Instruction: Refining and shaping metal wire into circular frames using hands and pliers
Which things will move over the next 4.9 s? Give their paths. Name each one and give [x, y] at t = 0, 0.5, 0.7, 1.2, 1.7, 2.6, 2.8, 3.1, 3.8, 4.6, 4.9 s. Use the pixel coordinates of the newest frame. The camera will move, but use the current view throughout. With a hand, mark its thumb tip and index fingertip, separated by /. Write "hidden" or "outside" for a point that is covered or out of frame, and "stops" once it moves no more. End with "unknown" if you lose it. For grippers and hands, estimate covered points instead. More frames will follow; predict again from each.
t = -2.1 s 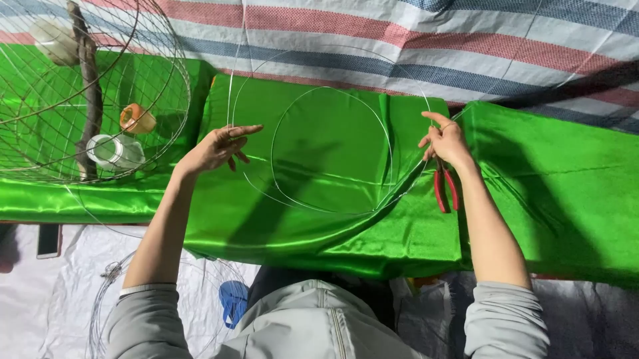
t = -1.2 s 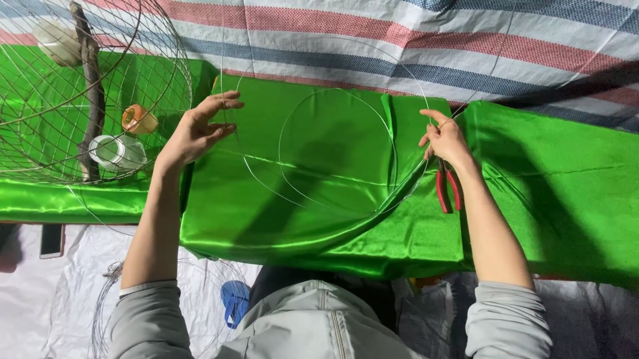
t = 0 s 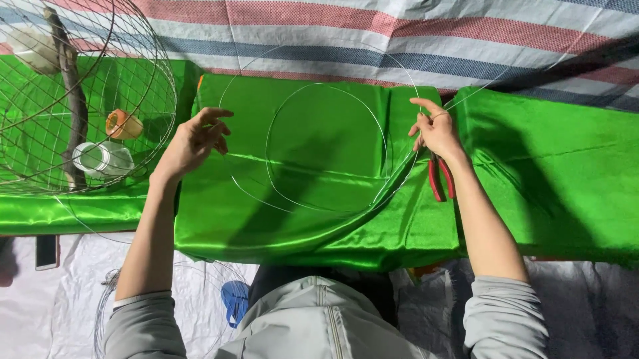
wire frame of two linked hoops: [321, 135] [323, 133] [322, 133] [321, 134] [320, 134] [307, 135] stops
left hand: [219, 129]/[229, 112] [217, 114]/[220, 91] [213, 115]/[212, 92] [211, 110]/[214, 91] [212, 112]/[215, 91] [200, 131]/[191, 108] [171, 148]/[169, 123] [159, 173]/[173, 138] [195, 225]/[192, 215] [250, 96]/[233, 81] [248, 91]/[230, 78]
right hand: [420, 116]/[410, 100] [422, 116]/[414, 102] [420, 117]/[412, 103] [417, 115]/[408, 104] [419, 122]/[412, 105] [405, 141]/[414, 122] [401, 134]/[413, 117] [398, 132]/[409, 116] [396, 130]/[410, 114] [401, 118]/[413, 103] [406, 113]/[420, 100]

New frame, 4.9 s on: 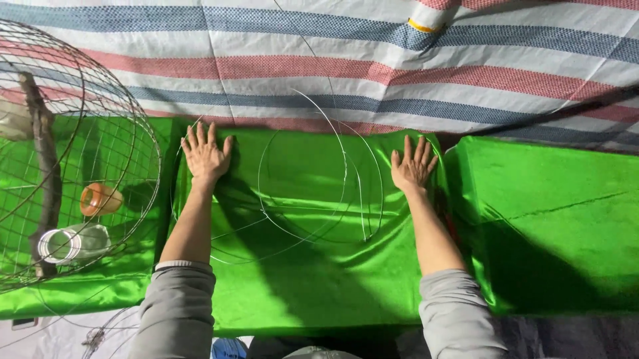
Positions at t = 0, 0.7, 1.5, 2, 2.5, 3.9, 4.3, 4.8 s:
wire frame of two linked hoops: [290, 179] [290, 179] [290, 179] [290, 179] [290, 179] [279, 147] [285, 156] [316, 145]
red-handled pliers: [449, 224] [449, 224] [450, 211] [527, 240] [525, 253] stops
left hand: [232, 138]/[212, 125] [221, 132]/[208, 118] [257, 154]/[256, 134] unknown
right hand: [395, 151]/[408, 137] [427, 183]/[438, 173] [440, 187]/[452, 176] [518, 231]/[531, 227] [365, 168]/[367, 156] [327, 142]/[335, 135] [340, 136]/[344, 121] [438, 148]/[430, 143]

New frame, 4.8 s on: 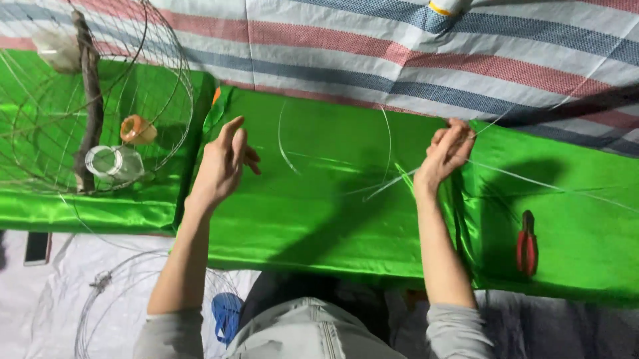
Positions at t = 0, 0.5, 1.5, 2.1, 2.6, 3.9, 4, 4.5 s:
wire frame of two linked hoops: [344, 115] [351, 156] [345, 145] [353, 141] [329, 144] [323, 144] [323, 142] [320, 147]
left hand: [240, 133]/[244, 120] [248, 140]/[268, 167] [244, 154]/[256, 163] [234, 200]/[263, 139] [235, 153]/[276, 149] [207, 131]/[235, 155] [209, 131]/[235, 152] [211, 132]/[230, 147]
right hand: [458, 128]/[451, 123] [456, 144]/[422, 137] [449, 137]/[427, 129] [456, 134]/[431, 152] [445, 137]/[419, 157] [426, 139]/[402, 149] [427, 139]/[403, 142] [438, 143]/[425, 128]

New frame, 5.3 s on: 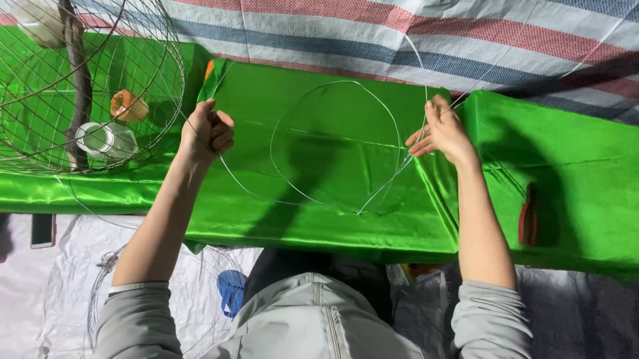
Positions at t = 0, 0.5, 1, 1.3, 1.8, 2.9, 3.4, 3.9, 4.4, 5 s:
wire frame of two linked hoops: [327, 122] [325, 119] [335, 107] [340, 104] [334, 109] [377, 93] [339, 110] [332, 120] [335, 119] [344, 112]
left hand: [209, 98]/[231, 119] [210, 95]/[234, 115] [219, 93]/[246, 119] [223, 96]/[258, 124] [220, 91]/[254, 108] [243, 62]/[283, 58] [299, 49]/[335, 61] [327, 107]/[315, 77] [298, 131]/[288, 111] [303, 137]/[288, 113]
right hand: [430, 101]/[432, 98] [421, 121]/[414, 102] [433, 110]/[434, 85] [442, 104]/[432, 94] [430, 110]/[416, 102] [474, 91]/[458, 86] [452, 92]/[438, 88] [438, 83]/[423, 81] [455, 94]/[441, 91] [457, 93]/[458, 74]

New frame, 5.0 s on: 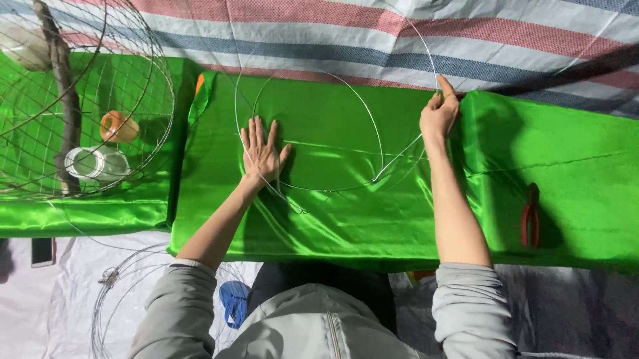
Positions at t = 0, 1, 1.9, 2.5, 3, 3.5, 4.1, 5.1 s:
wire frame of two linked hoops: [329, 118] [328, 121] [321, 130] [322, 133] [323, 131] [322, 132] [321, 131] [325, 104]
green satin cloth: [318, 170] [316, 169] [320, 172] [319, 177] [317, 173] [319, 166] [309, 158] [309, 158]
left hand: [290, 144]/[274, 121] [281, 136]/[269, 121] [266, 91]/[261, 103] [275, 85]/[266, 91] [274, 82]/[277, 80] [270, 82]/[275, 78] [270, 80]/[273, 76] [193, 52]/[199, 54]
right hand: [441, 93]/[441, 75] [431, 91]/[426, 76] [424, 94]/[419, 79] [423, 97]/[417, 82] [422, 96]/[417, 80] [423, 88]/[417, 77] [419, 84]/[413, 79] [412, 101]/[408, 101]

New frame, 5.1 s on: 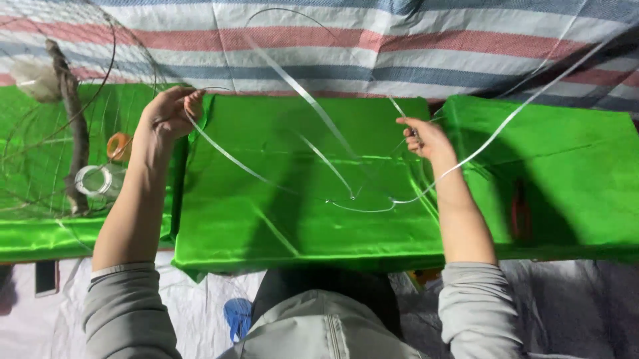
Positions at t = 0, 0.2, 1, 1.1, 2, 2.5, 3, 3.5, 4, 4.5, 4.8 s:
wire frame of two linked hoops: [319, 130] [310, 135] [303, 122] [304, 123] [343, 87] [317, 84] [336, 96] [334, 95] [336, 98] [330, 101] [329, 102]
left hand: [191, 91]/[196, 93] [181, 95]/[187, 98] [173, 86]/[171, 86] [177, 80]/[178, 81] [279, 98]/[296, 101] [264, 105]/[280, 110] [302, 95]/[315, 98] [301, 92]/[313, 98] [263, 91]/[286, 97] [261, 96]/[282, 103] [260, 101]/[279, 110]
right hand: [402, 121]/[398, 121] [384, 143]/[380, 144] [379, 152]/[374, 153] [375, 151]/[370, 152] [347, 158]/[341, 156] [354, 155]/[345, 157] [355, 158]/[347, 169] [353, 131]/[334, 128] [359, 129]/[339, 126] [359, 122]/[337, 121] [365, 121]/[332, 119]

